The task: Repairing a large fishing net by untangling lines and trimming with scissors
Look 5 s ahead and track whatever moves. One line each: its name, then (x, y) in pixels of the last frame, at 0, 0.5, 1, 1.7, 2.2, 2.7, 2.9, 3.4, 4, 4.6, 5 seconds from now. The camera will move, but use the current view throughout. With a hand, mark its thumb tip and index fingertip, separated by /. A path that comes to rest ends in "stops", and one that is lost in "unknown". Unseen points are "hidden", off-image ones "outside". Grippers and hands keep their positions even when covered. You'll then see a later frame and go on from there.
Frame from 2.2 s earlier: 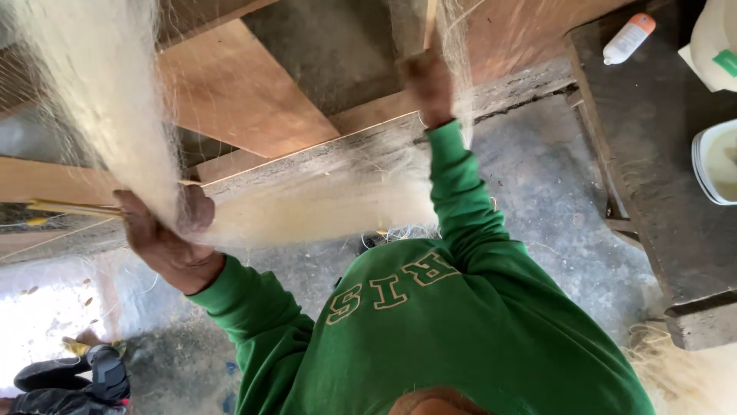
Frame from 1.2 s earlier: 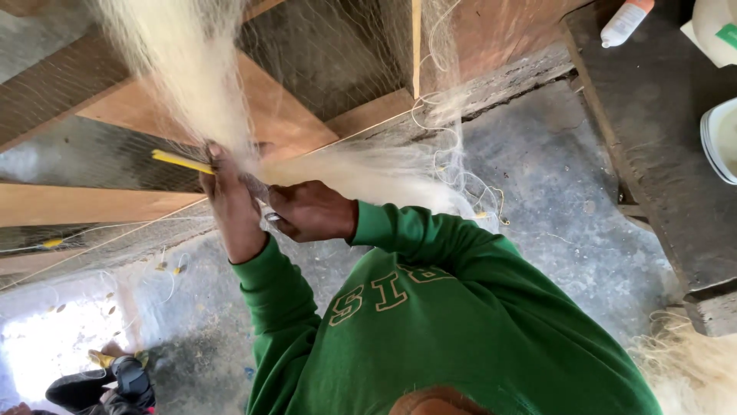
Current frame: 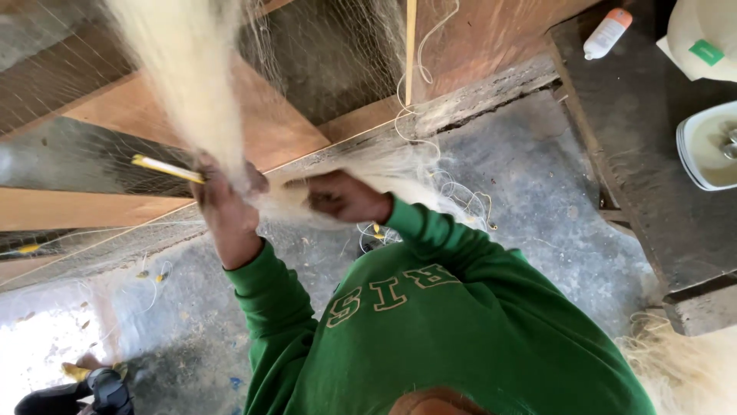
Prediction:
white fishing net with yellow floats: (242, 167) (283, 154) (322, 131) (393, 140) (393, 98) (402, 131) (403, 150) (394, 172) (405, 179) (411, 205) (411, 205)
yellow netting needle: (173, 171) (217, 190) (98, 242) (152, 213) (321, 233) (266, 238) (261, 230) (260, 228) (376, 201) (453, 210) hidden
small red-handled scissors: hidden hidden (404, 172) hidden hidden (488, 210) (494, 208) (509, 201) (477, 215) (453, 226) hidden
left hand: (198, 157)/(236, 155) (246, 173)/(253, 163) (125, 211)/(153, 193) (186, 200)/(203, 187) (309, 197)/(306, 186) (259, 220)/(253, 192) (254, 213)/(251, 186) (258, 210)/(243, 186) (350, 171)/(346, 160) (320, 234)/(291, 234) (396, 307)/(389, 310)
right hand: (306, 195)/(291, 183) (298, 213)/(306, 164) (387, 126)/(391, 127) (418, 124)/(436, 104) (310, 254)/(306, 216) (523, 170)/(558, 154) (497, 177)/(501, 159) (564, 192)/(542, 198) (386, 223)/(390, 183) (457, 194)/(450, 205) (447, 268)/(445, 272)

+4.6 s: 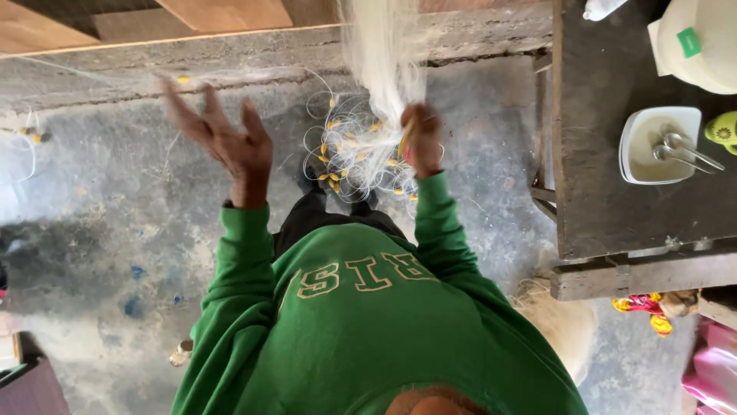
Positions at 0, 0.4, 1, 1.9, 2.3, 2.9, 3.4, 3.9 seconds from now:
white fishing net with yellow floats: (374, 104) (374, 104) (374, 104) (374, 104) (374, 104) (374, 104) (421, 270) (434, 305)
yellow netting needle: (408, 133) hidden hidden (341, 276) (358, 263) (371, 288) hidden hidden
small red-handled scissors: (403, 150) hidden hidden hidden hidden hidden hidden (435, 306)
left hand: (250, 105)/(212, 90) (325, 225)/(316, 226) (305, 274)/(314, 275) (325, 304)/(324, 305) (333, 266)/(329, 267) (330, 252)/(320, 236) (390, 290)/(388, 287) (389, 321)/(393, 314)
right hand: (417, 116)/(407, 126) (385, 202)/(382, 206) (337, 254)/(346, 256) (329, 274)/(333, 276) (351, 260)/(357, 253) (369, 290)/(372, 285) (379, 266)/(390, 255) (419, 291)/(423, 287)

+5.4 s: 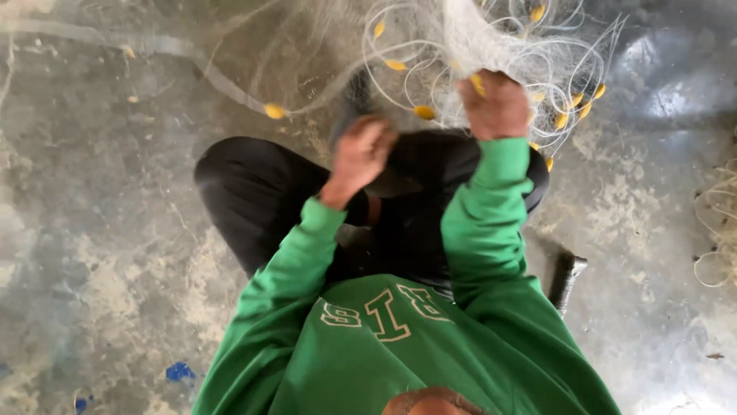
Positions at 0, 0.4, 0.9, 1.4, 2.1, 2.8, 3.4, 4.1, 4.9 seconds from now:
white fishing net with yellow floats: (495, 63) (479, 79) (476, 83) (458, 71) (468, 88) (450, 67) (451, 70) (473, 90) (456, 86)
yellow netting needle: (478, 85) (615, 106) (562, 128) (360, 133) (432, 144) (430, 118) (423, 130) (404, 169) (347, 218)
left hand: (391, 136)/(390, 122) (279, 103)/(275, 113) (311, 93)/(309, 94) (301, 113)/(299, 114) (225, 128)/(228, 116) (260, 108)/(276, 97) (308, 90)/(326, 93) (383, 83)/(379, 87) (410, 111)/(409, 105)
right hand: (460, 81)/(469, 94) (604, 91)/(600, 90) (564, 140)/(567, 88) (337, 138)/(344, 122) (412, 124)/(406, 122) (426, 112)/(414, 104) (416, 128)/(403, 118) (385, 148)/(386, 130) (330, 210)/(331, 209)

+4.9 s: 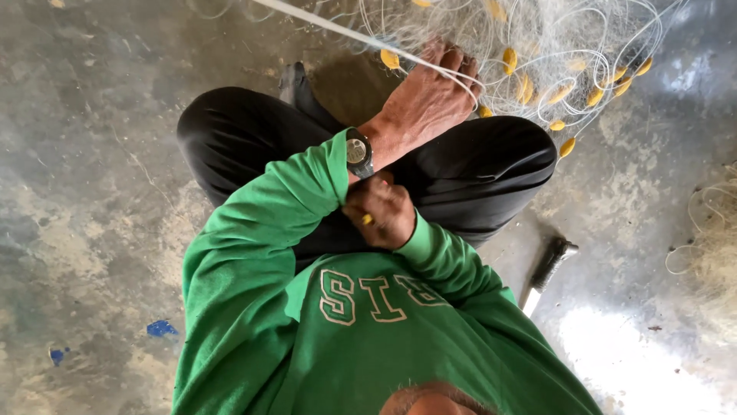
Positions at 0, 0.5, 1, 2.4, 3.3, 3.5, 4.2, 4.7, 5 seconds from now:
white fishing net with yellow floats: (524, 58) (525, 51) (532, 34) (561, 54) (557, 63) (553, 62) (520, 45) (536, 35) (531, 29)
yellow netting needle: (367, 219) (410, 190) (442, 117) (394, 136) (401, 137) (402, 138) (404, 150) (421, 141) (421, 137)
small red-handled scissors: hidden hidden hidden (372, 172) (373, 161) (374, 162) (389, 157) (405, 148) (404, 146)
left hand: (460, 83)/(459, 75) (457, 87)/(451, 81) (434, 102)/(421, 87) (262, 66)/(270, 82) (230, 65)/(211, 66) (207, 63)/(188, 69) outside outside (14, 55)/(20, 30)
right hand: (347, 207)/(348, 205) (383, 183)/(386, 178) (425, 90)/(423, 84) (366, 126)/(360, 121) (408, 97)/(371, 110) (409, 101)/(374, 111) (415, 95)/(395, 113) (449, 85)/(424, 100) (442, 84)/(421, 99)

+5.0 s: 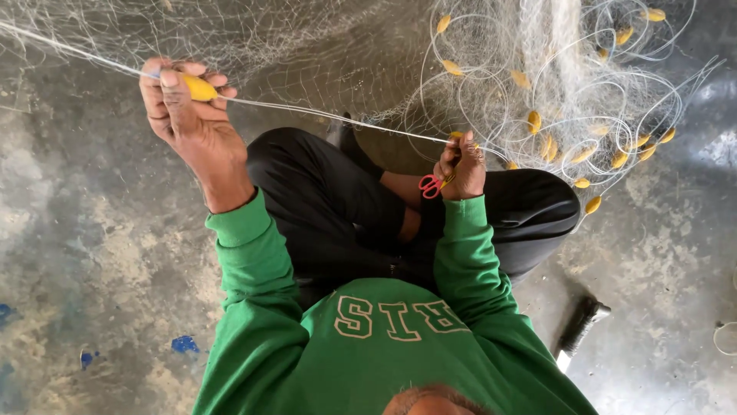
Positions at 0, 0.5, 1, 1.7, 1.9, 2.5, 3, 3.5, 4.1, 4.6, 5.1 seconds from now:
white fishing net with yellow floats: (547, 86) (548, 86) (562, 102) (568, 81) (560, 72) (551, 70) (544, 62) (542, 68) (541, 68) (559, 67) (553, 93)
yellow netting needle: (449, 178) (442, 184) (436, 153) (426, 156) (419, 157) (395, 162) (391, 157) hidden hidden (424, 99) (432, 179)
small red-handled scissors: (433, 184) (428, 187) (416, 195) (409, 199) (405, 199) hidden hidden (429, 178) (429, 178) hidden hidden
left hand: (166, 79)/(171, 64) (160, 92)/(167, 91) (166, 108)/(178, 102) (363, 110)/(367, 119) (365, 119)/(369, 127) (371, 120)/(375, 120) (388, 131)/(390, 131) (392, 133)/(395, 135) (384, 129)/(389, 130) (394, 181)/(403, 182) (355, 144)/(356, 146)
right hand: (471, 132)/(451, 144) (458, 135)/(442, 145) (419, 151)/(416, 155) (407, 147)/(402, 160) (403, 148)/(398, 159) (376, 164)/(377, 169) (390, 157)/(397, 161) (389, 170)/(388, 174) (381, 175)/(383, 168) (421, 101)/(413, 84) (434, 185)/(433, 183)

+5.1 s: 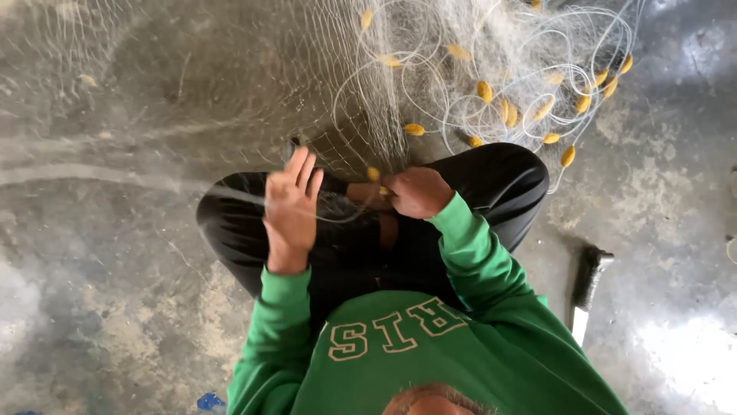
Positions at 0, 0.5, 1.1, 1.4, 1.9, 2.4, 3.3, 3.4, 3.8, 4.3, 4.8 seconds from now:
white fishing net with yellow floats: (472, 75) (455, 90) (432, 100) (425, 100) (431, 96) (452, 104) (449, 128) (451, 129) (430, 145) (435, 209) (455, 220)
yellow netting needle: (383, 190) (392, 183) (435, 186) (462, 115) (356, 135) (414, 113) (395, 138) (393, 143) (389, 160) (383, 219) (392, 228)
small red-handled scissors: hidden hidden hidden hidden (386, 175) (411, 157) (396, 193) (398, 193) (387, 205) (375, 268) (394, 284)
left hand: (288, 186)/(291, 186) (293, 164)/(292, 167) (247, 179)/(257, 175) (248, 180)/(261, 179) (262, 176)/(278, 176) (262, 171)/(279, 167) (252, 191)/(263, 183) (286, 196)/(274, 181) (276, 215)/(266, 205) (290, 255)/(302, 231) (287, 304)/(297, 304)
right hand: (387, 196)/(387, 192) (388, 191)/(398, 188) (408, 198)/(398, 186) (445, 103)/(444, 103) (336, 150)/(328, 130) (384, 116)/(392, 122) (381, 147)/(378, 139) (377, 156)/(366, 138) (352, 171)/(363, 179) (366, 201)/(365, 200) (367, 231)/(370, 232)

